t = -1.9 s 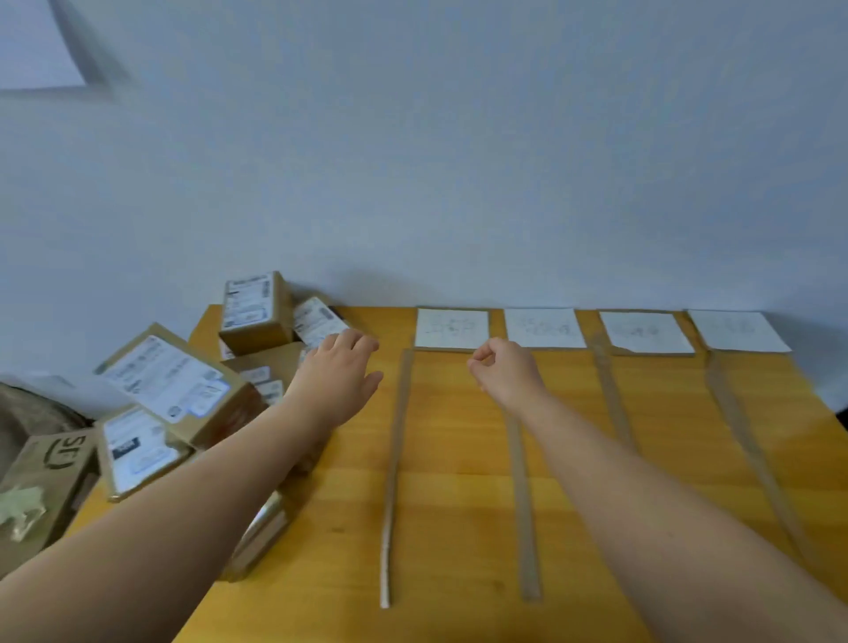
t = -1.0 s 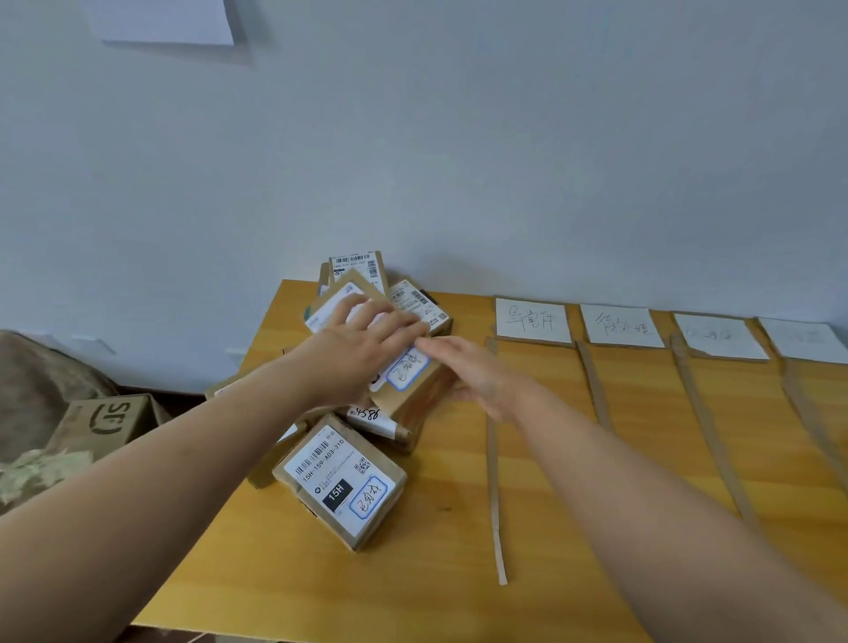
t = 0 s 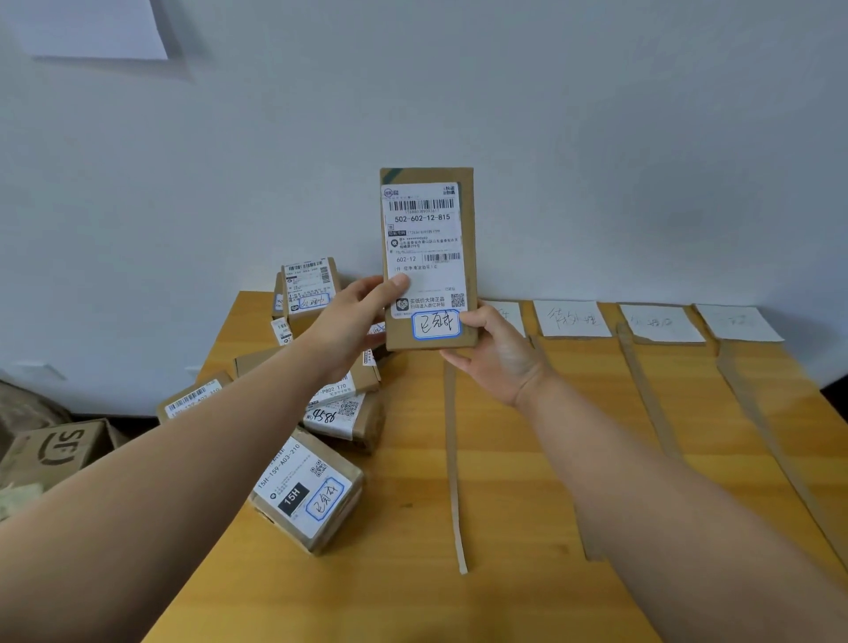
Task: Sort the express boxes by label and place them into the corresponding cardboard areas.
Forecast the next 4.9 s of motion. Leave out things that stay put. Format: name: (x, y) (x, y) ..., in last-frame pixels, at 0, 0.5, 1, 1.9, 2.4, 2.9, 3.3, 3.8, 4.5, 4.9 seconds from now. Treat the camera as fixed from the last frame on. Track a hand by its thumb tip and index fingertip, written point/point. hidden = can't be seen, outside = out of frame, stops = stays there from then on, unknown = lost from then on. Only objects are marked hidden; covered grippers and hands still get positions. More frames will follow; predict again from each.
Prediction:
tall cardboard box with orange printed sides: (428, 259) (519, 268) (717, 314) (792, 362) (804, 398) (781, 379) (789, 376) stops
left hand: (405, 279)/(403, 283) (502, 285)/(491, 285) (719, 326)/(701, 331) outside/(764, 357) (788, 357)/(753, 358) (775, 344)/(743, 345) (768, 340)/(734, 339) (692, 326)/(661, 315) (418, 342)/(404, 325) (303, 390)/(272, 365)
right hand: (451, 317)/(440, 298) (543, 296)/(522, 303) (774, 334)/(748, 338) (825, 396)/outside (831, 418)/outside (810, 394)/outside (826, 377)/outside (768, 356)/(773, 335) (497, 366)/(495, 359) (400, 384)/(407, 370)

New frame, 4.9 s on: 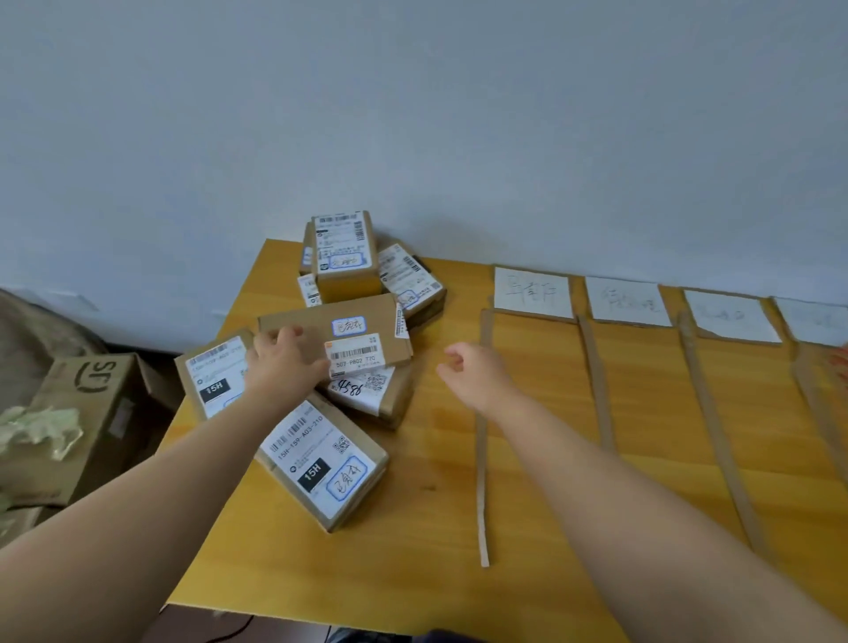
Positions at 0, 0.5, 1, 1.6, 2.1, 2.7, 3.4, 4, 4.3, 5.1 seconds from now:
flat brown cardboard box: (334, 338) (341, 337) (423, 302) (529, 329) (719, 414) outside outside outside (846, 492) outside
left hand: (330, 360)/(297, 328) (308, 330)/(258, 320) (367, 277)/(347, 285) (502, 290)/(477, 288) (773, 388)/(723, 380) outside outside outside outside outside/(825, 396)
right hand: (435, 364)/(443, 347) (409, 342)/(417, 344) (506, 310)/(510, 308) (692, 369)/(680, 366) outside outside outside outside outside outside

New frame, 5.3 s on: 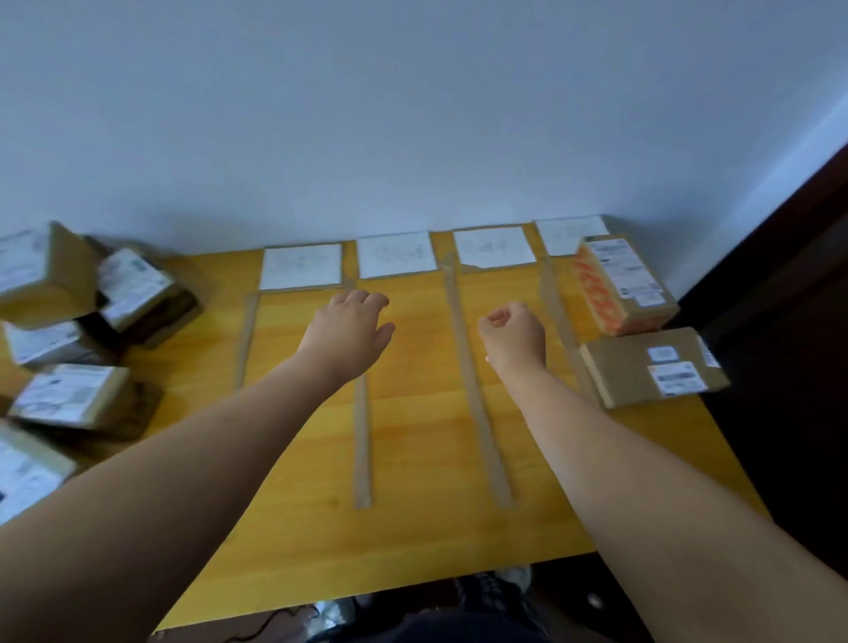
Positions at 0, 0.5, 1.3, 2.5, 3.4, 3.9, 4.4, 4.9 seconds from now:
small cardboard box with densely printed label: (44, 274) (44, 274) (44, 273) (106, 257) (331, 256) (470, 267) (524, 302) (513, 295)
left hand: (391, 320)/(383, 295) (146, 339)/(139, 314) outside outside/(3, 274) (257, 259)/(261, 256) (422, 274)/(417, 270) (468, 283)/(460, 282) (455, 280)/(449, 279)
right hand: (485, 318)/(487, 319) (264, 317)/(269, 315) (4, 265)/(67, 279) (53, 267)/(118, 252) (327, 265)/(349, 263) (493, 272)/(502, 271) (544, 298)/(553, 298) (534, 291)/(537, 289)

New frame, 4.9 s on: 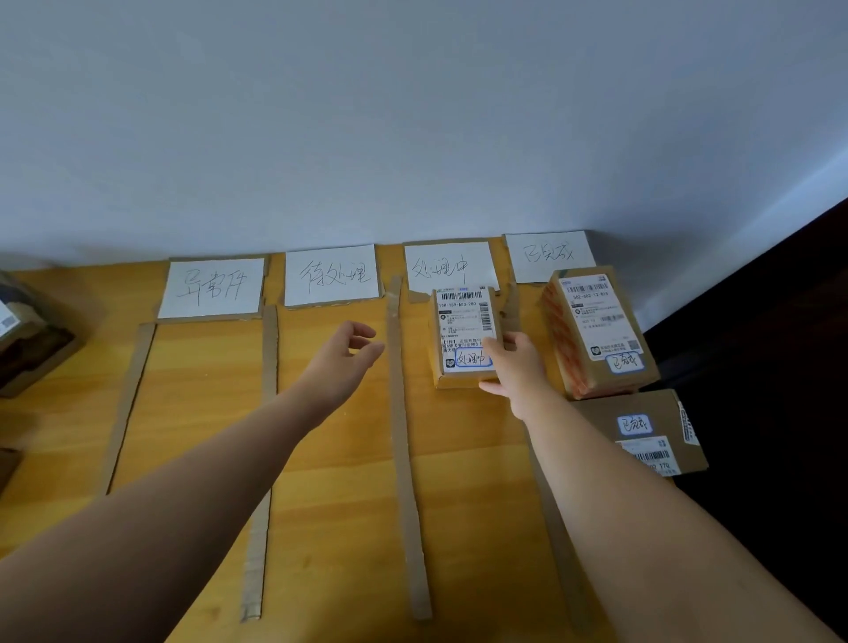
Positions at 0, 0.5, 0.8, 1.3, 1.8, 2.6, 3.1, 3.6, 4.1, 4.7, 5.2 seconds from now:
small cardboard box marked 9586: outside outside outside outside outside outside outside outside outside outside (140, 370)
left hand: (380, 339)/(376, 333) (361, 339)/(358, 329) (286, 347)/(284, 331) outside outside outside outside outside outside outside (62, 360)/(87, 348)
right hand: (486, 344)/(493, 336) (482, 320)/(504, 311) (419, 324)/(436, 301) (142, 375)/(158, 342) outside outside outside outside outside outside (88, 400)/(191, 323)

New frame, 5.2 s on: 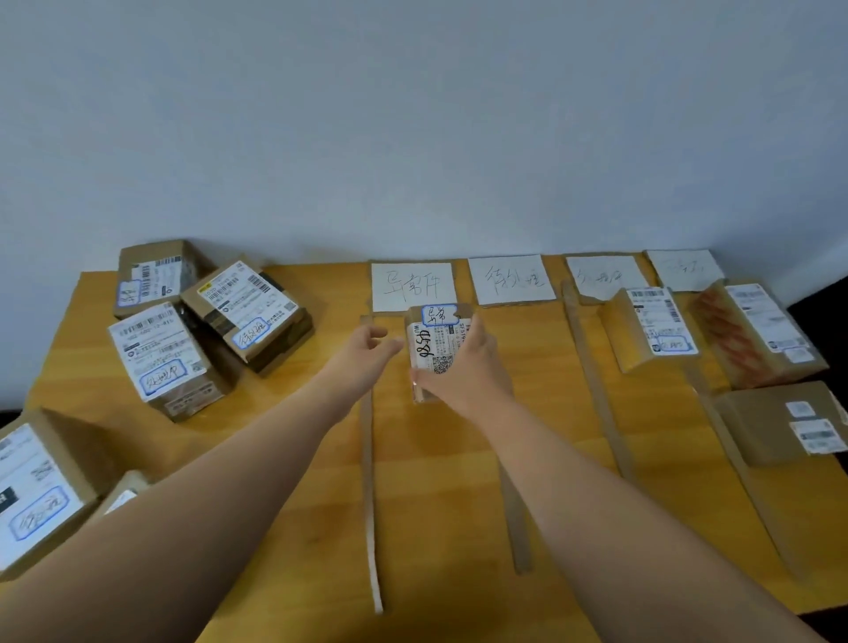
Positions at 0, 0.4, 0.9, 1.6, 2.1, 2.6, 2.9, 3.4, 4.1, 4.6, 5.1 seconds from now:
taped cardboard box with 15H label: (122, 499) (122, 499) (122, 499) (122, 499) (148, 589) (159, 568) (53, 520) outside (544, 567) (836, 570) (788, 477)
left hand: (401, 335)/(388, 329) (362, 335)/(351, 332) (323, 340)/(317, 333) (97, 517)/(108, 482) (122, 571)/(111, 530) (153, 577)/(158, 498) (40, 510)/(81, 450) (29, 510)/(68, 454) (499, 536)/(453, 484) (766, 557)/(683, 464) (736, 476)/(668, 418)
right hand: (407, 371)/(474, 310) (405, 344)/(459, 304) (409, 332)/(451, 292) (222, 526)/(255, 487) (222, 576)/(246, 544) (205, 576)/(250, 560) (130, 536)/(192, 520) (115, 555)/(178, 544) (592, 552)/(588, 483) (842, 562)/(801, 515) (788, 461)/(766, 442)

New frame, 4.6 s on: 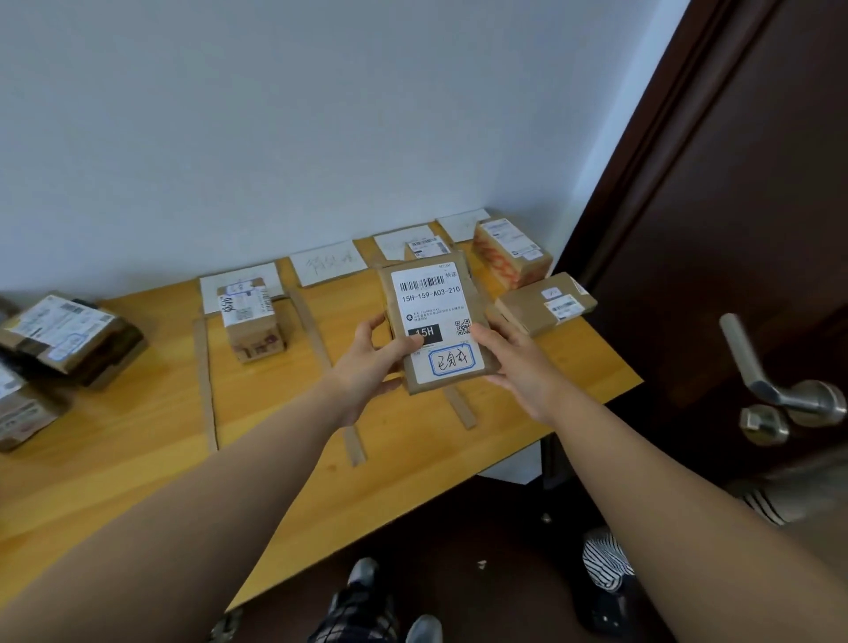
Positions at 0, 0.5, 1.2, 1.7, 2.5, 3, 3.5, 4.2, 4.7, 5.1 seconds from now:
taped cardboard box with 15H label: (436, 321) (457, 305) (572, 320) (589, 321) (606, 335) (609, 323) (609, 323) hidden hidden hidden
left hand: (423, 339)/(392, 315) (443, 319)/(413, 305) (523, 303)/(511, 311) (553, 309)/(543, 313) (550, 310)/(546, 314) (505, 285)/(502, 287) (341, 314)/(338, 313) (47, 382)/(53, 376) (8, 360)/(6, 358) (18, 356)/(25, 359)
right hand: (468, 328)/(466, 321) (475, 300)/(476, 299) (573, 309)/(576, 309) (590, 311)/(585, 312) (611, 321)/(606, 321) (585, 287)/(582, 284) (432, 295)/(432, 288) (186, 337)/(191, 324) (118, 332)/(134, 314) (87, 311)/(114, 308)

